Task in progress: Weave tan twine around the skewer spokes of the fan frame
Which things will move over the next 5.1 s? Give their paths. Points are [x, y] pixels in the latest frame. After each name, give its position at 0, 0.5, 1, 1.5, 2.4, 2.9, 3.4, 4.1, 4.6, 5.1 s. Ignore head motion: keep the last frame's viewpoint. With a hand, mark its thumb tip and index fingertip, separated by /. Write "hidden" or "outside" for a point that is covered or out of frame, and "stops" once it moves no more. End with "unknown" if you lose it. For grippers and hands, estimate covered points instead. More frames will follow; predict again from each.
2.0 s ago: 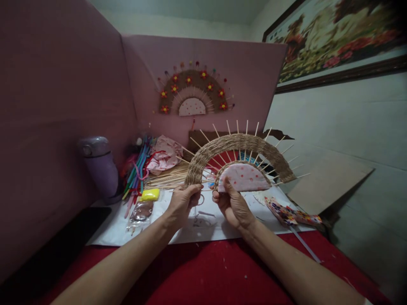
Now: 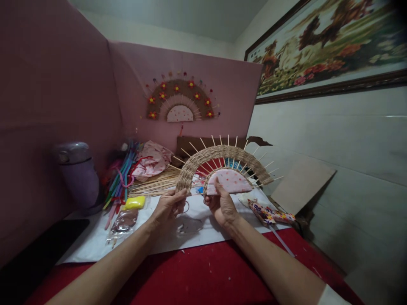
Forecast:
woven fan frame with skewer spokes: [224, 168] [226, 168] [219, 169] [212, 174] [205, 179] [201, 182] [201, 183] [198, 188] [198, 187] [203, 182]
tan twine: [185, 206] [181, 192] [169, 203] [164, 204] [168, 194] [164, 199] [161, 199] [159, 198] [164, 198] [164, 200]
left hand: [189, 190]/[186, 195] [181, 192]/[183, 186] [175, 184]/[174, 183] [167, 179]/[165, 182] [175, 188]/[177, 186] [169, 185]/[171, 182] [162, 177]/[162, 182] [162, 178]/[162, 181] [174, 190]/[175, 191] [173, 190]/[175, 186]
right hand: [214, 180]/[212, 183] [222, 177]/[222, 185] [217, 180]/[219, 186] [211, 183]/[214, 188] [210, 184]/[212, 191] [208, 187]/[206, 189] [209, 188]/[206, 191] [207, 191]/[204, 195] [209, 190]/[206, 193] [212, 186]/[209, 185]

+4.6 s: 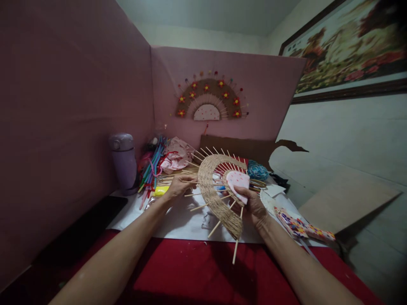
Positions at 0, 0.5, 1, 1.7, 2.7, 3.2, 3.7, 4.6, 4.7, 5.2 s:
tan twine: [189, 189] [189, 191] [191, 187] [185, 188] [196, 185] [196, 184] [197, 182] [193, 185] [193, 186] [202, 184]
left hand: [200, 183]/[199, 184] [199, 183]/[199, 180] [197, 181]/[196, 183] [186, 176]/[186, 178] [202, 184]/[201, 186] [198, 186]/[197, 191] [199, 182]/[198, 185] [199, 180]/[200, 180] [199, 181]/[200, 180] [204, 184]/[201, 189]
right hand: [234, 188]/[231, 191] [236, 185]/[234, 184] [233, 186]/[231, 190] [230, 191]/[231, 197] [201, 183]/[200, 185] [200, 183]/[199, 187] [200, 180]/[200, 185] outside outside [207, 183]/[203, 186]

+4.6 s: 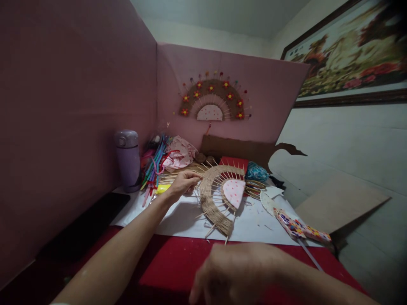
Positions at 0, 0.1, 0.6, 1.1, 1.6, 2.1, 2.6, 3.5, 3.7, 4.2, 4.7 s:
tan twine: [198, 184] [198, 184] [206, 183] [206, 184] [208, 181] [204, 186] [206, 186] [209, 188] [209, 189] [209, 189] [216, 191]
left hand: [203, 179]/[203, 180] [203, 180]/[204, 180] [208, 183]/[205, 188] [208, 186]/[207, 188] [205, 183]/[206, 183] [207, 182]/[205, 185] [207, 185]/[206, 187] [208, 187]/[207, 194] [208, 187]/[207, 195] [204, 184]/[202, 189] [232, 221]/[229, 230]
right hand: outside outside [211, 183]/[206, 185] [208, 184]/[206, 187] [217, 177]/[214, 181] [216, 251]/[205, 251] [207, 185]/[208, 188] [212, 189]/[210, 193] [213, 190]/[210, 193] [214, 191]/[214, 194] [217, 188]/[217, 191]

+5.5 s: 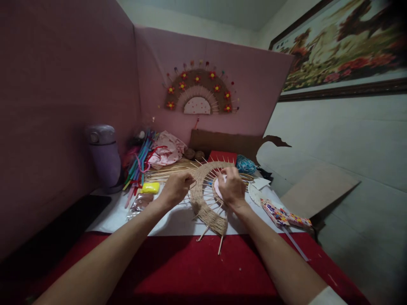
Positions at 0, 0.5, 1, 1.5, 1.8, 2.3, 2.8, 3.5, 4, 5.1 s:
woven fan frame with skewer spokes: [214, 188] [214, 188] [219, 185] [219, 185] [220, 184] [221, 184] [220, 185] [221, 189] [219, 194] [219, 198]
tan twine: [198, 180] [189, 180] [179, 189] [179, 190] [179, 191] [179, 190] [177, 190] [178, 189] [177, 189] [175, 176]
left hand: [194, 180]/[191, 188] [190, 179]/[188, 185] [186, 172]/[186, 174] [184, 169]/[182, 171] [190, 174]/[187, 176] [185, 173]/[186, 174] [176, 166]/[175, 169] [180, 170]/[179, 174] [182, 173]/[182, 174] [178, 169]/[176, 175]
right hand: [219, 172]/[221, 173] [224, 180]/[227, 180] [229, 176]/[227, 173] unknown

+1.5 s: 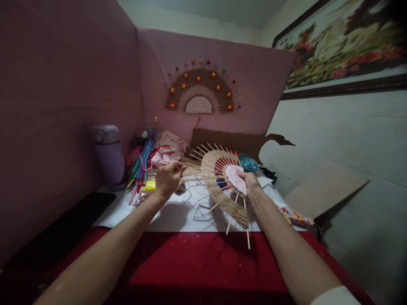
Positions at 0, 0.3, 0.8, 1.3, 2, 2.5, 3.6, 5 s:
woven fan frame with skewer spokes: [219, 182] [219, 181] [220, 180] [220, 181] [220, 185] [218, 189] [218, 192] [218, 197]
tan twine: [181, 188] [181, 188] [180, 187] [179, 187] [179, 187] [179, 187] [176, 175] [174, 170]
left hand: [185, 167]/[183, 169] [191, 172]/[189, 174] [187, 171]/[187, 172] [178, 165]/[177, 167] [181, 169]/[180, 172] [184, 171]/[183, 173] [179, 168]/[177, 173] [175, 166]/[175, 167]

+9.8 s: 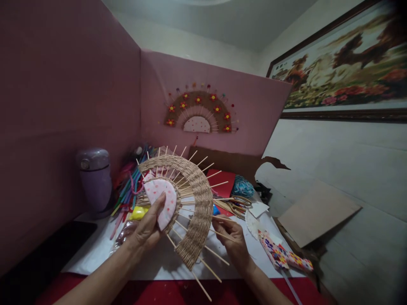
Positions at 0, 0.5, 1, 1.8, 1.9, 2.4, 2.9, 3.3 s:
woven fan frame with skewer spokes: [178, 193] [175, 194] [174, 190] [177, 194] [178, 194] [180, 191] [185, 168] [183, 160]
tan twine: [214, 220] [216, 220] [218, 223] [211, 233] [211, 234] [212, 234] [213, 215] [210, 211]
left hand: [168, 198]/[172, 194] [167, 197]/[170, 194] [166, 196]/[169, 192] [167, 197]/[169, 192] [167, 197]/[169, 193] [175, 198]/[174, 194] [184, 177]/[184, 176] [182, 171]/[180, 169]
right hand: [213, 222]/[208, 220] [220, 222]/[215, 220] [222, 231]/[222, 233] [213, 236]/[209, 242] [212, 238]/[207, 243] [214, 234]/[208, 238] [221, 222]/[216, 216] [221, 222]/[218, 217]

